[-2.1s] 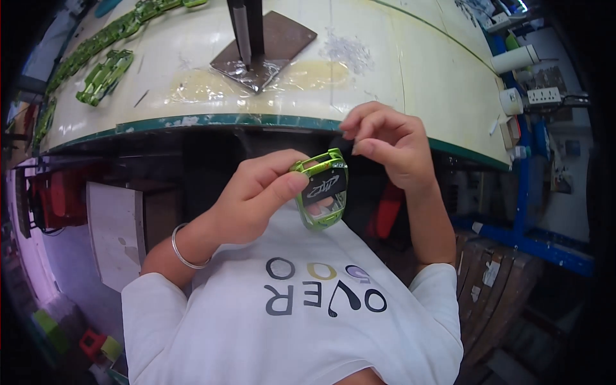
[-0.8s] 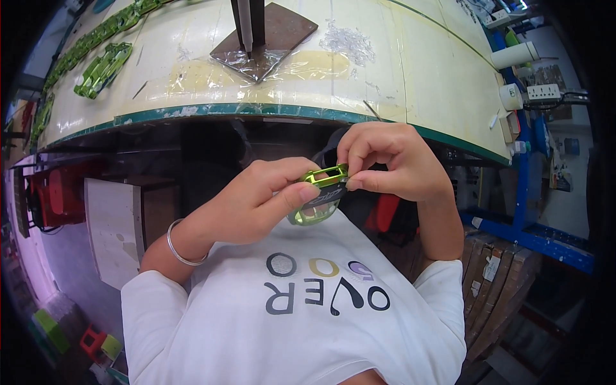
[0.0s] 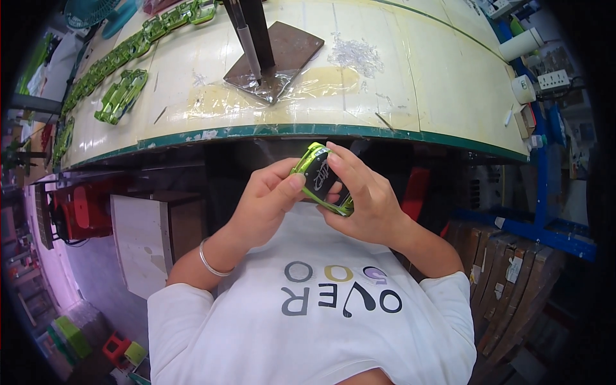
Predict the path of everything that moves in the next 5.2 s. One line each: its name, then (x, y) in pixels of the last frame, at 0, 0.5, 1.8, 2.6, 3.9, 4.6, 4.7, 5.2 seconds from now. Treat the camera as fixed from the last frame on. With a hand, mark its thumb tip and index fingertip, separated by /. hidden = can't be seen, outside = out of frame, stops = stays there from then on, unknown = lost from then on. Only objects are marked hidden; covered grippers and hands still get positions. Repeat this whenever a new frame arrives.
green toy car shell: (323, 179) (292, 182) (292, 128) (299, 130) (305, 109) (309, 125) (326, 143) (443, 55)
left hand: (304, 175)/(326, 164) (283, 223)/(274, 147) (258, 134)/(268, 86) (264, 128)/(270, 88) (289, 203)/(245, 94) (278, 167)/(256, 110) (242, 133)/(233, 107) (135, 108)/(130, 103)
right hand: (328, 203)/(325, 157) (298, 213)/(279, 200) (320, 92)/(271, 95) (337, 93)/(280, 101) (320, 77)/(267, 93) (326, 95)/(280, 116) (350, 114)/(309, 123) (440, 65)/(454, 54)

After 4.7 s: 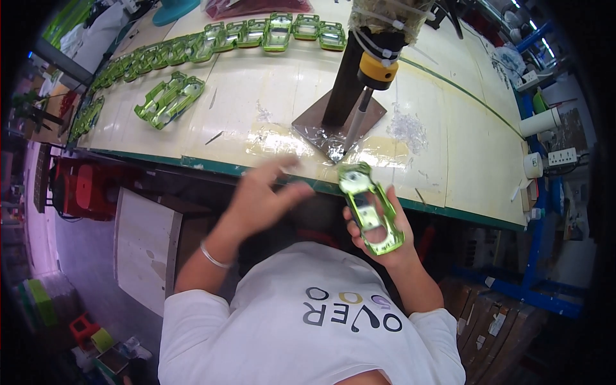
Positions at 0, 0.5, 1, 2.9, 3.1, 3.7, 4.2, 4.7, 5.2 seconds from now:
green toy car shell: (370, 209) (470, 130) (471, 91) stops
green toy car shell: (177, 101) (180, 100) (332, 228) (354, 242) (357, 241) (368, 231) (367, 227) (361, 234) (363, 240)
left hand: (300, 186)/(291, 156) (176, 118)/(172, 112) (311, 240)/(317, 239) (320, 252)/(331, 235) (317, 250)/(327, 233) (333, 245)/(345, 220) (325, 213)/(333, 200) (322, 212)/(337, 213) (329, 217)/(343, 219)
right hand: (393, 186)/(358, 188) (466, 140)/(479, 130) (323, 262)/(338, 200) (346, 257)/(357, 208) (352, 255)/(360, 210) (350, 250)/(369, 203) (351, 245)/(365, 207) (420, 125)/(417, 122) (438, 135)/(440, 136)

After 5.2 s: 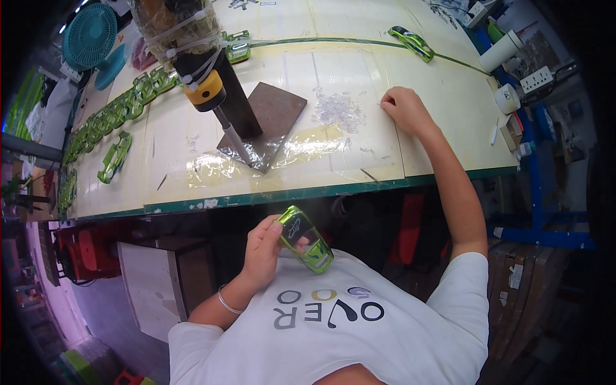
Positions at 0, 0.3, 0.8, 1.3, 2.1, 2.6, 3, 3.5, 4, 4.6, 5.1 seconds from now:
green toy car shell: (305, 240) (292, 249) (273, 265) (266, 274) (256, 246) (250, 207) (250, 210) (253, 213) (257, 205) (243, 202) (237, 203)
left hand: (278, 222)/(296, 220) (279, 231)/(298, 227) (288, 245)/(301, 235) (288, 255)/(299, 242) (259, 249)/(269, 193) (268, 229)/(258, 159) (273, 228)/(258, 158) (277, 228)/(265, 159) (278, 235)/(254, 164) (280, 258)/(239, 173) (284, 263)/(239, 176)
right hand: (386, 101)/(388, 101) (376, 123)/(378, 125) (319, 229)/(320, 228) (315, 239)/(303, 210) (291, 235)/(285, 191) (303, 166)/(268, 159) (309, 167)/(263, 169) (306, 173)/(281, 159) (308, 158)/(278, 159) (301, 149)/(263, 166) (300, 153)/(267, 164)

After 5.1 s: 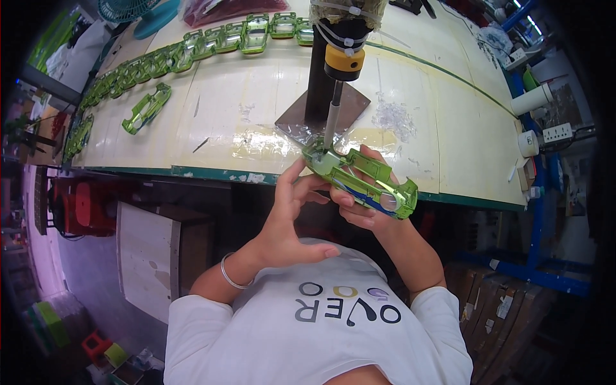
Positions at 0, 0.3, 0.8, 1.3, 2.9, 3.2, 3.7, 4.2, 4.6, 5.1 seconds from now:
green toy car shell: (361, 179) (361, 179) (404, 192) (457, 84) (449, 58) stops
green toy car shell: (147, 108) (147, 108) (147, 108) (177, 119) (348, 228) (332, 220) (336, 222) (334, 220) (332, 225) (340, 219)
left hand: (336, 251)/(305, 156) (337, 253)/(304, 157) (191, 110)/(178, 94) (174, 126)/(174, 124) (274, 153)/(278, 139) (300, 236)/(303, 215) (307, 235)/(308, 216) (308, 236)/(314, 213) (309, 222)/(304, 202) (308, 204)/(324, 207)
right hand: (364, 148)/(338, 151) (365, 147)/(336, 153) (423, 181)/(398, 168) (463, 99)/(477, 92) (343, 248)/(348, 193) (331, 246)/(340, 185) (335, 238)/(347, 189) (332, 244)/(343, 194) (331, 249)/(339, 204) (344, 236)/(352, 199)

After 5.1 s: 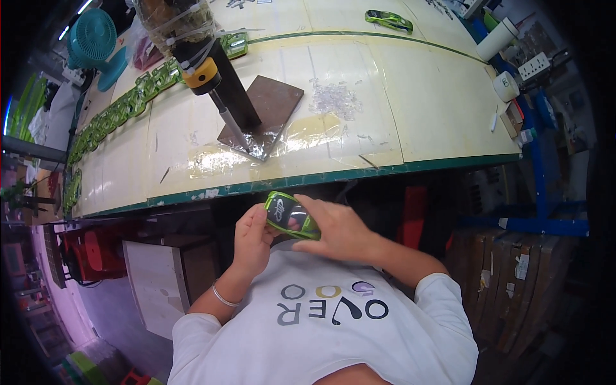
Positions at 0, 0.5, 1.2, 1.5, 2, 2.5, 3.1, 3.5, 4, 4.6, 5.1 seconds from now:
green toy car shell: (292, 216) (285, 224) (288, 227) (288, 233) (289, 235) (273, 225) (281, 212) (279, 186) (283, 185) (293, 185) (286, 177)
left hand: (260, 208)/(279, 208) (248, 204)/(269, 204) (279, 222)/(289, 215) (279, 227)/(289, 220) (281, 232)/(291, 225) (264, 223)/(276, 216) (263, 219)/(271, 179) (274, 209)/(256, 148) (273, 208)/(257, 148) (283, 209)/(264, 147) (281, 242)/(239, 164)
right hand: (307, 231)/(303, 194) (360, 83)/(362, 84) (310, 210)/(311, 206) (310, 214)/(312, 211) (313, 220)/(316, 215) (286, 246)/(278, 203) (300, 182)/(276, 172) (297, 145)/(251, 157) (302, 144)/(252, 161) (321, 149)/(274, 161) (301, 139)/(256, 165)

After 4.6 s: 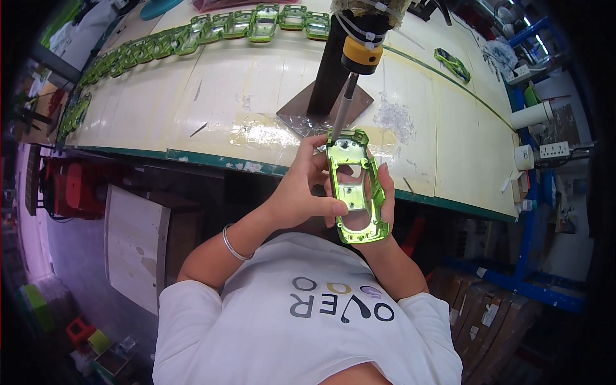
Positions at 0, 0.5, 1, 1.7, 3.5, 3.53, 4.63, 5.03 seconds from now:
green toy car shell: (355, 187) (358, 178) (363, 175) (366, 176) (460, 87) stops
green toy car shell: (191, 37) (191, 37) (191, 37) (191, 37) (313, 228) (317, 229) (345, 214) (344, 218)
left hand: (347, 208)/(331, 139) (333, 240)/(306, 147) (340, 249)/(311, 145) (340, 254)/(310, 145) (234, 115)/(238, 111) (226, 99)/(232, 93) (315, 233)/(328, 212) (323, 235)/(339, 219)
right hand: (389, 163)/(340, 157) (371, 146)/(325, 155) (375, 143)/(336, 156) (375, 144)/(337, 155) (321, 238)/(294, 211) (325, 243)/(297, 214) (344, 243)/(359, 192) (348, 242)/(364, 197)

